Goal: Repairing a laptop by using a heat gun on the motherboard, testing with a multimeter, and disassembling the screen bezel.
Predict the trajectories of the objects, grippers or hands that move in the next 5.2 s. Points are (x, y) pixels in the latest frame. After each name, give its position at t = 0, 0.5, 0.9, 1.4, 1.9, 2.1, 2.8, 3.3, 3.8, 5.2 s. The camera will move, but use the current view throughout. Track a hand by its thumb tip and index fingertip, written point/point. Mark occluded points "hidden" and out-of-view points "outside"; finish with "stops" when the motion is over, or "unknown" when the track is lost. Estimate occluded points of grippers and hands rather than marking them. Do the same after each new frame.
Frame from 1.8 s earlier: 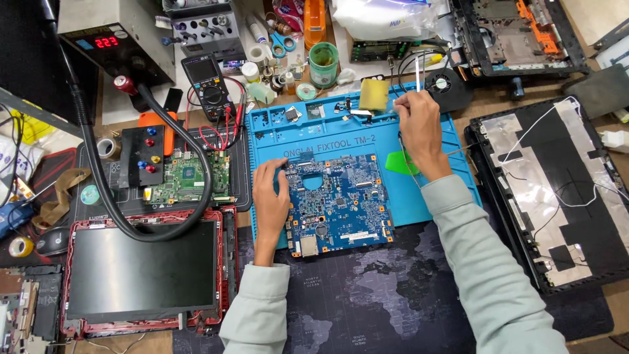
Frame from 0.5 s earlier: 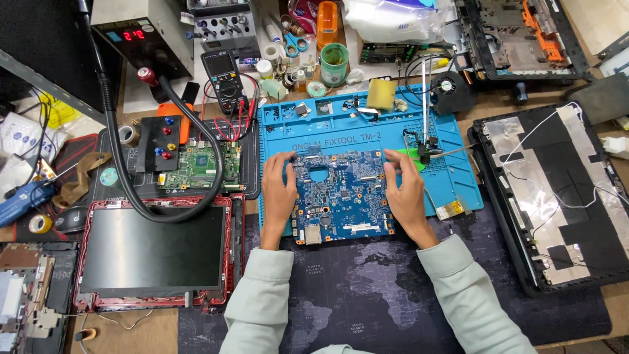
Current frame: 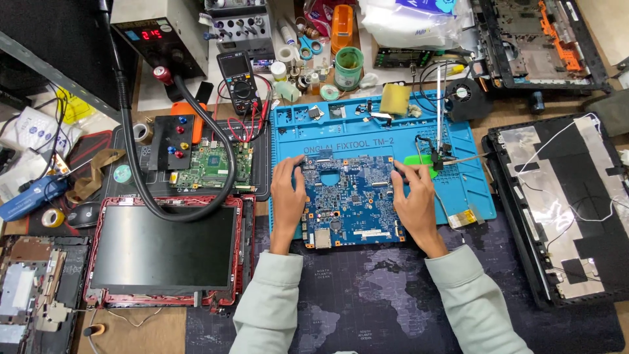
blue laptop motherboard: (352, 201) (350, 197) (347, 197) (346, 198) (348, 201) (347, 202) (348, 204) (329, 199) (107, 272) outside
left hand: (297, 169)/(305, 157) (300, 169)/(304, 155) (301, 168)/(305, 155) (301, 168)/(305, 155) (302, 169)/(306, 156) (306, 175)/(308, 160) (317, 201)/(317, 183) (306, 203)/(309, 186) (117, 274)/(99, 256) outside
right hand: (397, 173)/(395, 162) (392, 175)/(394, 159) (327, 245)/(323, 198) (326, 248)/(324, 197) (328, 245)/(327, 193) (331, 243)/(327, 199) (380, 200)/(391, 178) (383, 188)/(387, 175) (223, 215)/(218, 200) outside

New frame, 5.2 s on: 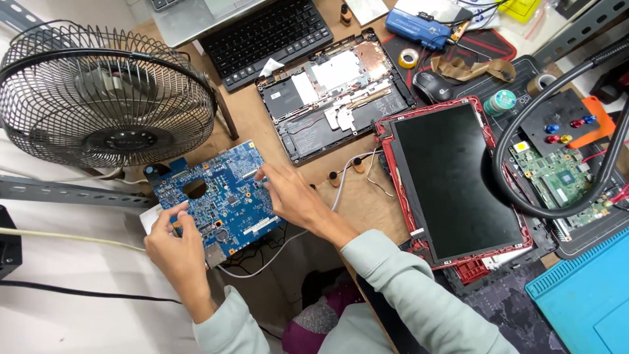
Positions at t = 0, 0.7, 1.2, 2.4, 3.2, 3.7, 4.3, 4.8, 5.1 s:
blue laptop motherboard: (218, 202) (219, 202) (224, 199) (316, 214) (316, 214) (316, 214) hidden hidden hidden
red-framed laptop screen: (454, 182) (454, 182) (454, 182) (453, 188) (453, 240) (542, 313) outside (606, 348) (602, 345)
left hand: (180, 218)/(188, 207) (190, 215)/(188, 208) (205, 208)/(188, 202) (446, 118)/(443, 107) (453, 177)/(442, 162) (557, 270)/(538, 245) (628, 325)/(610, 299) outside/(612, 306) (628, 318)/(604, 296)
right hand: (266, 186)/(259, 183) (270, 224)/(251, 182) (269, 238)/(258, 188) (514, 280)/(510, 259) (544, 335)/(537, 315) outside outside outside outside

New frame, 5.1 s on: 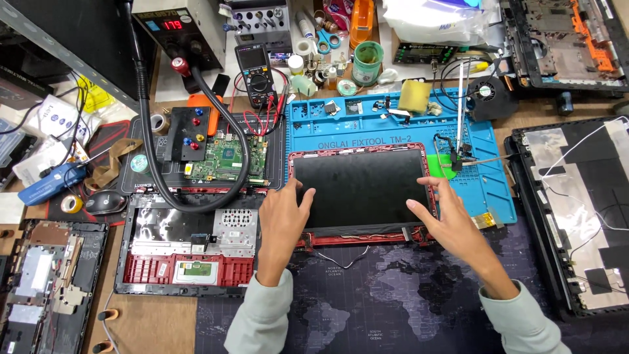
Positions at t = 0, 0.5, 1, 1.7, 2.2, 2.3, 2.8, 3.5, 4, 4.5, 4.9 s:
black screwdriver with blue cap: hidden hidden hidden hidden (245, 11) (272, 35) (322, 181) (422, 192) (447, 211) (451, 201) (423, 165)
left hand: (311, 191)/(301, 190) (292, 161)/(285, 147) (265, 128)/(262, 115) (243, 103)/(245, 96) (243, 102)/(245, 95) (257, 102)/(256, 95) (318, 206)/(327, 192) (298, 211)/(298, 194) (305, 201)/(309, 186) (337, 181)/(341, 163) (298, 189)/(306, 174)
right hand: (411, 207)/(420, 183) (425, 193)/(418, 174) (351, 152)/(367, 166) (236, 57)/(218, 28) (243, 51)/(229, 17) (265, 67)/(258, 41) (321, 191)/(328, 162) (414, 201)/(416, 180) (445, 224)/(437, 214) (447, 213)/(442, 211) (413, 170)/(409, 156)

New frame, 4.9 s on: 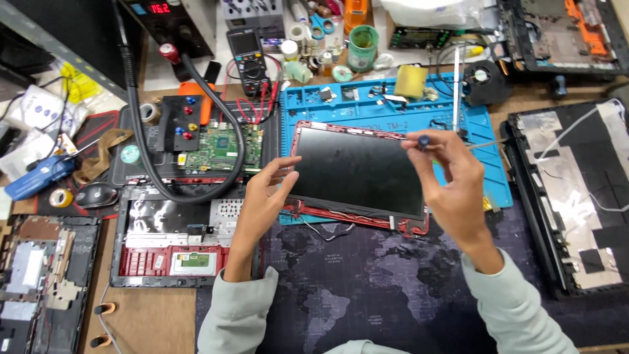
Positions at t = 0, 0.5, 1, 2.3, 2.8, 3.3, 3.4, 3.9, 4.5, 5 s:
black screwdriver with blue cap: (423, 145) (297, 176) (285, 176) (264, 187) (254, 181) (257, 178) (258, 178) (265, 186) (259, 190) (268, 183)
left hand: (296, 173)/(304, 158) (273, 183)/(284, 168) (273, 185)/(286, 169) (274, 192)/(283, 191) (268, 182)/(267, 185) (261, 186)/(273, 175) (267, 186)/(274, 180) (276, 191)/(265, 194) (277, 196)/(276, 188) (273, 189)/(275, 188)
right hand: (412, 150)/(408, 135) (299, 178)/(311, 161) (291, 180)/(296, 162) (262, 190)/(262, 188) unknown

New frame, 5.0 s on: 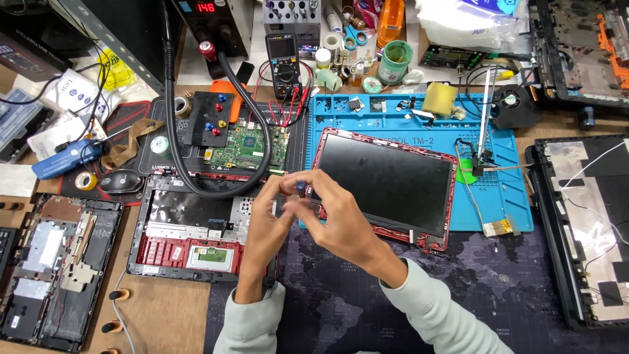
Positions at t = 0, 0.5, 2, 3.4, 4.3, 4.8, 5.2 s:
black screwdriver with blue cap: (302, 189) (304, 190) (373, 249) (479, 215) stops
left hand: (304, 195)/(305, 194) (308, 200)/(305, 196) (307, 233)/(311, 232) (310, 113)/(311, 111) (324, 123)/(324, 130) (329, 124)/(333, 132) (333, 124)/(337, 120)
right hand: (286, 207)/(286, 186) (294, 204)/(291, 188) (392, 259)/(394, 253) (500, 227)/(510, 227) (495, 226)/(504, 225) stops

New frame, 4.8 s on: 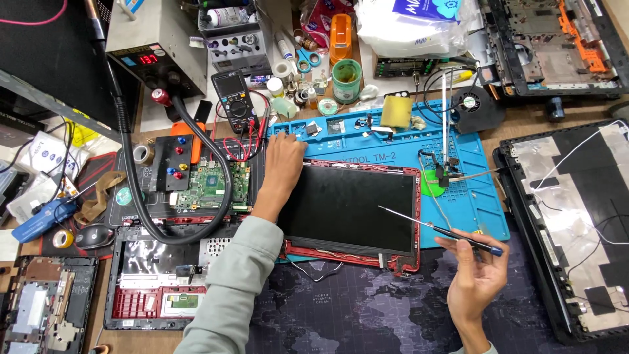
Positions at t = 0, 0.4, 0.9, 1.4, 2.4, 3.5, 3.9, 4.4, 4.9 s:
left hand: (293, 148)/(299, 155) (296, 149)/(300, 143) (295, 146)/(297, 144) (279, 147)/(284, 144) (278, 154)/(282, 150) (275, 151)/(285, 146) (277, 151)/(286, 145) (278, 151)/(283, 146) (278, 154)/(282, 148)

